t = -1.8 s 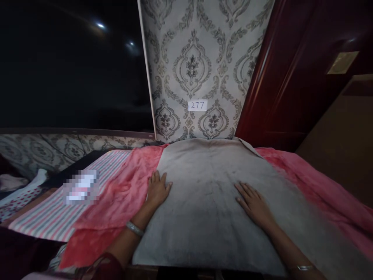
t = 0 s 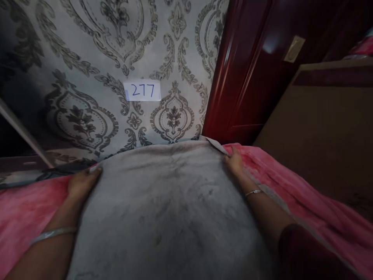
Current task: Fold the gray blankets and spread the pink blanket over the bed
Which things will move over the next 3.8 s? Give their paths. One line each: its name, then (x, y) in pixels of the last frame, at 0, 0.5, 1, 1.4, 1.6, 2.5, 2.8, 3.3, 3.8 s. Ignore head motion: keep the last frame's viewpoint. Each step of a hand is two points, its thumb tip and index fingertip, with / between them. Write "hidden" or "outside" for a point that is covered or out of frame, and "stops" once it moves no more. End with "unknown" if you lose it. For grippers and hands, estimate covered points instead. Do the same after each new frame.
gray fleece blanket: (172, 214) (172, 214) (171, 212) (171, 207) (172, 209) (172, 214) (175, 222) stops
left hand: (101, 168)/(95, 174) (96, 169)/(93, 171) (101, 164)/(103, 167) (103, 159)/(96, 157) (106, 165)/(101, 158) (92, 166)/(89, 164) (153, 181)/(156, 170) (131, 177)/(131, 168) (121, 174)/(122, 167)
right hand: (225, 155)/(230, 145) (227, 147)/(226, 148) (225, 145)/(225, 149) (229, 140)/(226, 145) (224, 144)/(222, 147) (223, 148)/(222, 144) (191, 159)/(186, 153) (194, 165)/(191, 157) (195, 168)/(193, 160)

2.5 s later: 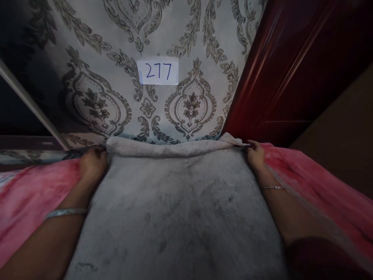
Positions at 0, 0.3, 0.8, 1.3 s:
gray fleece blanket: (181, 212) (183, 221) stops
left hand: (106, 152)/(103, 150) (162, 175)/(167, 163) (142, 168)/(143, 158) (132, 163)/(134, 155)
right hand: (248, 146)/(247, 141) (207, 156)/(202, 148) (210, 162)/(207, 153) (211, 166)/(209, 157)

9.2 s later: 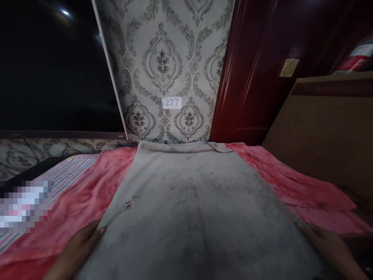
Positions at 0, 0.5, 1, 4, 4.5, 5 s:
gray fleece blanket: (192, 206) (188, 202) (186, 204) (181, 175) (148, 131) (148, 190)
left hand: (106, 227)/(100, 233) (123, 196)/(121, 200) (125, 200)/(122, 204) (71, 95)/(65, 86) unknown
right hand: (298, 221)/(301, 229) (281, 205)/(283, 205) (236, 242)/(231, 245) (304, 117)/(298, 119) (248, 107)/(239, 107) (191, 206)/(185, 204)

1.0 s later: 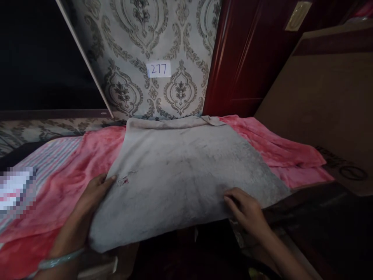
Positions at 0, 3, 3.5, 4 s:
gray fleece blanket: (181, 175) (173, 146) (129, 99) (141, 165)
left hand: (118, 177)/(116, 181) outside unknown
right hand: (225, 199)/(221, 202) (309, 68)/(301, 74) (249, 59)/(238, 62) (185, 176)/(180, 175)

